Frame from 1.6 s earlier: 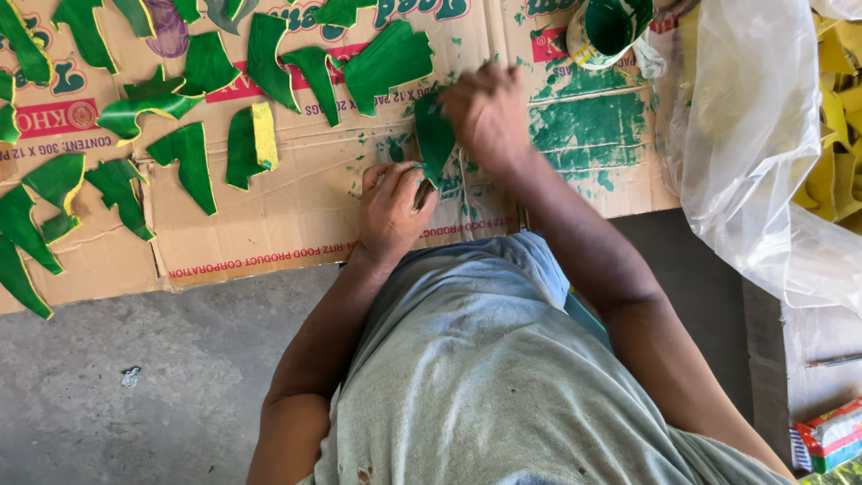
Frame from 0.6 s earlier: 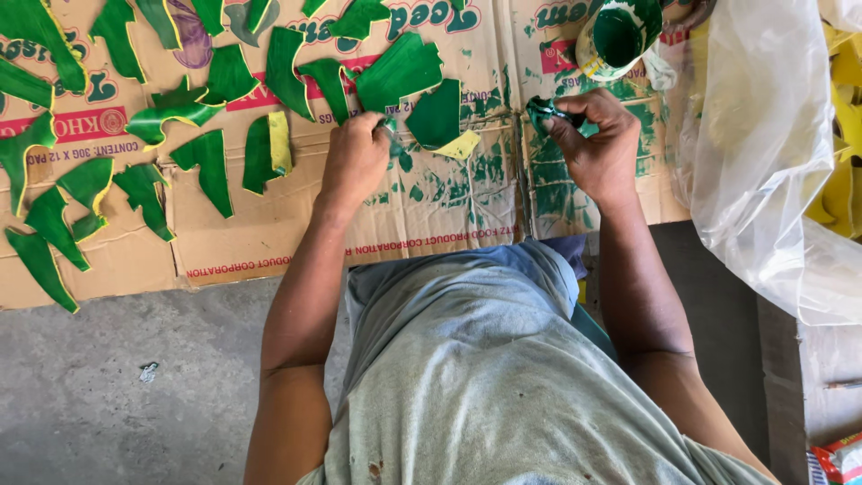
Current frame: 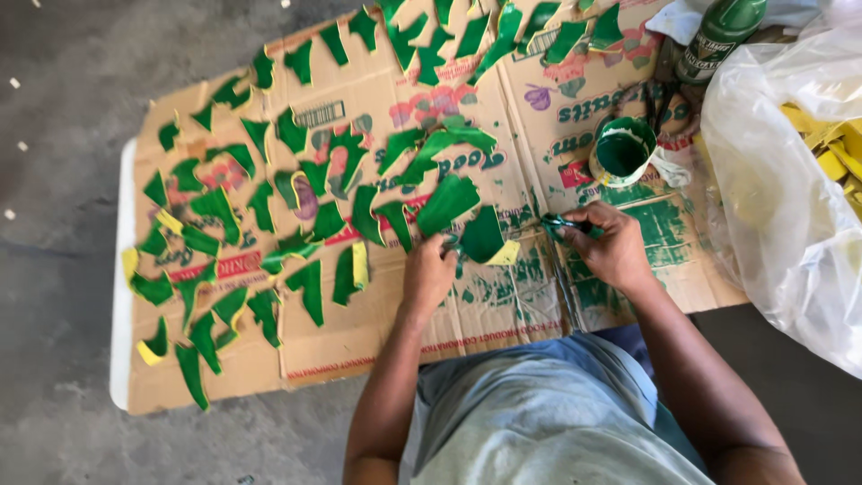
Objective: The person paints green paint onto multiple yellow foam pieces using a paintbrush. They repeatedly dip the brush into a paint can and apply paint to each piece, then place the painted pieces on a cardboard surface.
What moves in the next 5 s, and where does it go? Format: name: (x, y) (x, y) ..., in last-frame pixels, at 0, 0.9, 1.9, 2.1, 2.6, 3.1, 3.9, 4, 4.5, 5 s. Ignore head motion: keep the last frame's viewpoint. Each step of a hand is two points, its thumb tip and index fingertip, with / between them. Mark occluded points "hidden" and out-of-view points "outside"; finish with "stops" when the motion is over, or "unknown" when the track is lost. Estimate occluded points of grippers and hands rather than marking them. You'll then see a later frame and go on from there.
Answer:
small paint-covered brush: (566, 224) (548, 220) (559, 223) (559, 224) (554, 220) (556, 211) (477, 225) (480, 223) (526, 196) (540, 199)
green foam piece with yellow tab: (485, 237) (468, 242) (352, 41) stops
spiky green foam piece: (347, 148) (347, 148) (347, 148) (347, 148) (325, 112) (345, 112) (501, 252) (500, 249) (506, 232) (507, 226)
left hand: (455, 249)/(451, 239) (466, 203)/(466, 195) (345, 11)/(349, 3) (338, 23)/(341, 17) (319, 127)/(306, 119) (345, 160)/(329, 147) (474, 286)/(484, 280) (475, 287)/(483, 280) (475, 288)/(485, 274) (479, 281)/(485, 271)
right hand: (563, 231)/(566, 219) (549, 227)/(552, 218) (561, 231)/(563, 220) (563, 233)/(564, 223) (557, 225)/(559, 215) (557, 218)/(560, 208) (486, 227)/(482, 218) (488, 221)/(483, 213) (523, 210)/(519, 204) (542, 202)/(541, 192)

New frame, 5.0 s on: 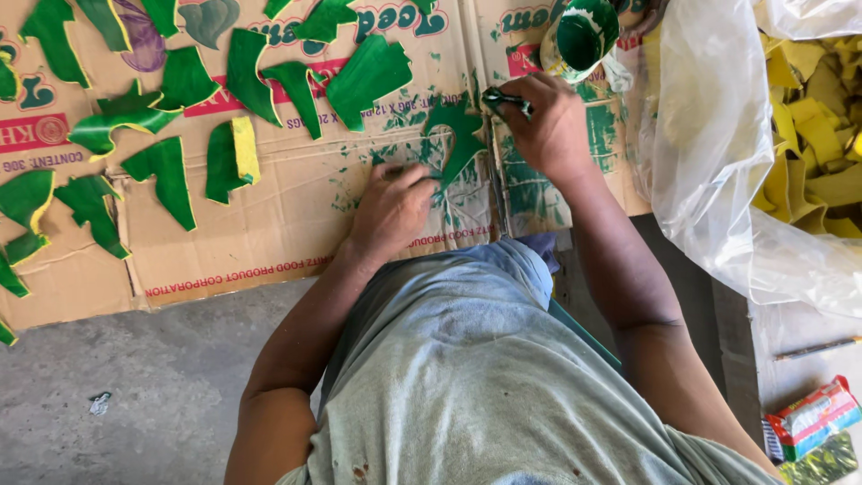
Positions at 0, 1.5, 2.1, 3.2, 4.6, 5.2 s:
small paint-covered brush: (504, 100) (441, 174) (518, 79) (517, 101) (518, 97) (484, 112)
spiky green foam piece: (457, 133) (448, 122) (444, 124) outside outside hidden
broad notched green foam piece: outside outside outside outside (338, 7) (450, 148)
left hand: (430, 196)/(437, 184) (433, 197)/(419, 176) (437, 194)/(421, 180) outside (323, 43)/(320, 2) (429, 185)/(415, 125)
right hand: (507, 104)/(507, 92) (448, 179)/(446, 166) (518, 93)/(524, 80) (518, 113)/(524, 99) (516, 106)/(522, 95) (486, 123)/(483, 108)

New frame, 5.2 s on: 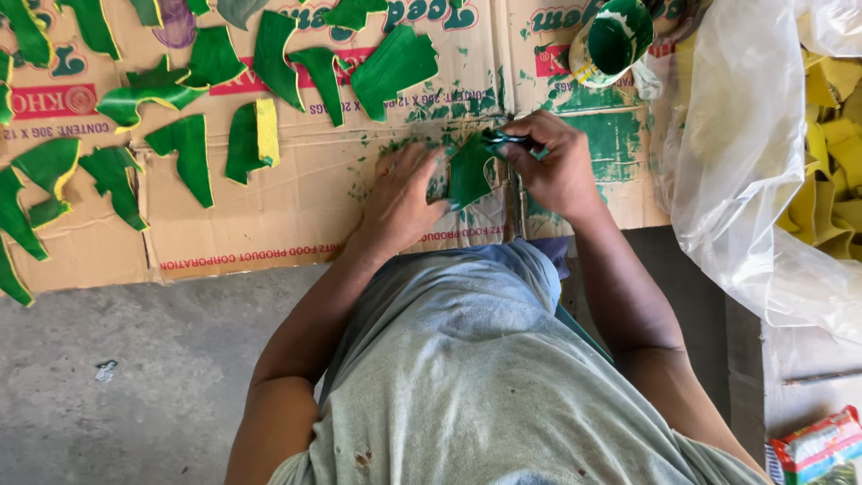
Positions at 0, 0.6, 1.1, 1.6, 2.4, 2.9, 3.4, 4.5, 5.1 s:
small paint-covered brush: (506, 139) (461, 186) (492, 120) (460, 146) (460, 179) (506, 175) (490, 174) (471, 109) (480, 112)
broad notched green foam piece: (470, 171) (471, 154) (473, 157) (467, 165) (469, 140) (464, 150) (464, 150) (458, 145) (462, 142)
left hand: (447, 205)/(437, 146) (447, 205)/(431, 135) (451, 199)/(431, 133) (451, 198)/(429, 132) (425, 184)/(423, 137) (433, 189)/(431, 144) (422, 181)/(416, 127) (443, 186)/(410, 109) (443, 184)/(413, 111)
right hand: (508, 150)/(506, 135) (483, 160)/(477, 159) (490, 127)/(489, 118) (479, 129)/(476, 131) (472, 177)/(465, 167) (500, 184)/(499, 169) (494, 181)/(493, 171) (468, 113)/(469, 104) (488, 117)/(484, 109)

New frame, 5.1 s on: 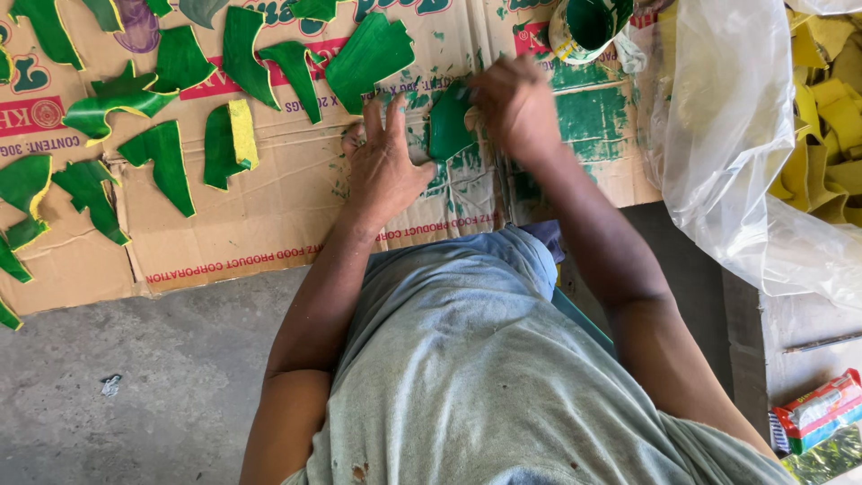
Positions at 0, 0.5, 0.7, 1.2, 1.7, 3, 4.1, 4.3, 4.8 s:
small paint-covered brush: (467, 92) (510, 76) (526, 69) (498, 79) (498, 84) outside (434, 175) (454, 141) (409, 93)
broad notched green foam piece: (450, 124) (441, 110) (446, 103) outside outside stops
pointed triangular green foam piece: hidden hidden outside outside outside (427, 79) (419, 87) (419, 87) (413, 104)
left hand: (435, 169)/(399, 95) (451, 154)/(420, 105) (445, 136)/(415, 83) outside outside (427, 150)/(434, 127) (375, 127)/(375, 80) (395, 160)/(369, 89) (406, 162)/(370, 79)
right hand: (476, 97)/(472, 88) (513, 85)/(518, 67) (527, 78)/(534, 62) (501, 92)/(501, 81) (497, 96)/(496, 81) outside (441, 175)/(432, 167) (470, 148)/(454, 135) (418, 97)/(413, 88)

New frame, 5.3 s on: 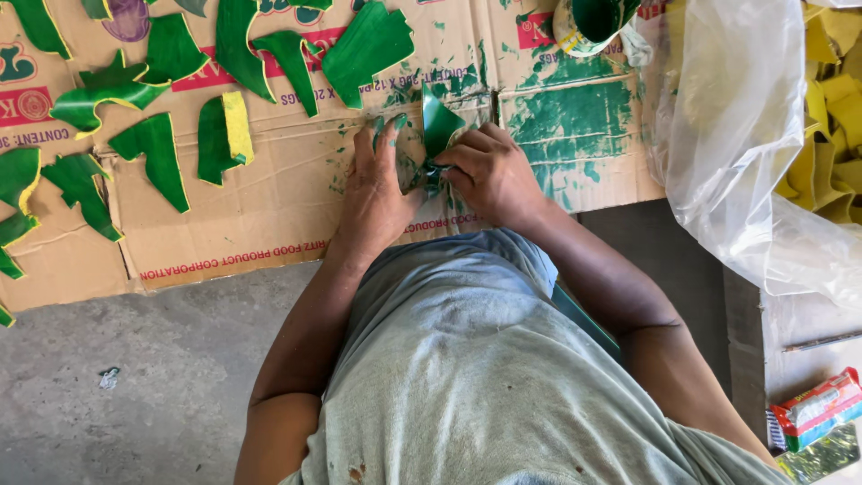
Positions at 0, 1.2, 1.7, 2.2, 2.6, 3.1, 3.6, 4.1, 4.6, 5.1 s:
small paint-covered brush: (435, 171) (433, 176) (487, 83) (515, 73) (491, 105) (494, 107) (499, 101) (516, 71) (535, 65) (439, 54)
pointed triangular green foam piece: (438, 124) (432, 122) (427, 120) (393, 113) outside outside outside outside hidden hidden
curved hook-shaped green foam piece: outside outside outside outside outside outside outside outside (447, 111) (443, 119)
left hand: (423, 191)/(391, 118) (419, 193)/(387, 122) (424, 184)/(392, 144) (355, 139)/(345, 126) outside outside outside outside (422, 160)/(425, 143) (422, 166)/(427, 160)
right hand: (452, 168)/(447, 154) (447, 174)/(442, 161) (490, 92)/(494, 74) (516, 83)/(520, 68) (496, 117)/(496, 103) (498, 117)/(494, 105) (503, 109)/(498, 96) (520, 81)/(520, 68) (531, 80)/(535, 66) (442, 79)/(439, 66)

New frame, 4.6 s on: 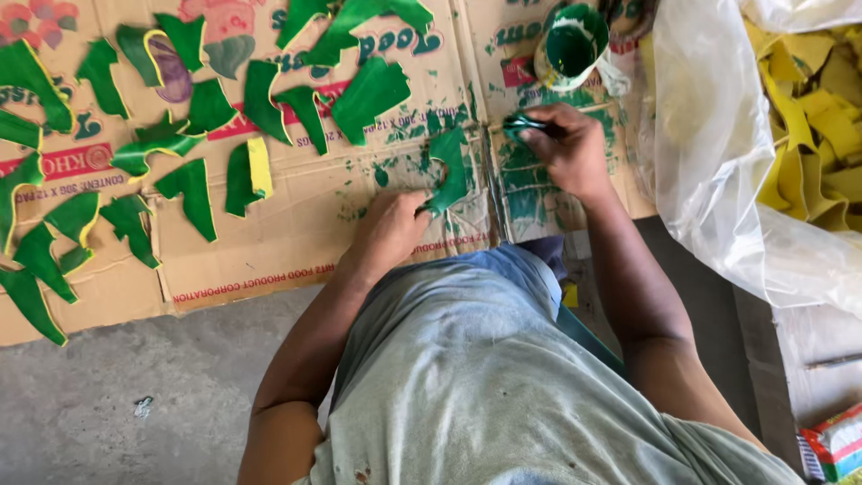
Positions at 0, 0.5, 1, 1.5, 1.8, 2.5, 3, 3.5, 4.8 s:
small paint-covered brush: (528, 124) (440, 121) (474, 135) (452, 129) (445, 151) (507, 153) (469, 185) (463, 122) (483, 94)
curved hook-shaped green foam piece: (450, 168) (446, 176) (451, 167) (445, 161) (438, 167) (441, 159) (438, 163) (441, 163) (426, 161)
left hand: (429, 213)/(431, 197) (429, 218)/(434, 212) (432, 214)/(437, 193) (426, 214)/(433, 201) (422, 216)/(428, 200) (422, 228)/(406, 195) (413, 216)/(391, 184) (414, 218)/(393, 194) (409, 221)/(391, 193)
right hand: (525, 137)/(528, 125) (444, 142)/(440, 131) (476, 140)/(476, 128) (452, 137)/(453, 123) (449, 158)/(448, 146) (499, 165)/(502, 150) (467, 192)/(466, 183) (462, 131)/(459, 120) (485, 108)/(487, 94)

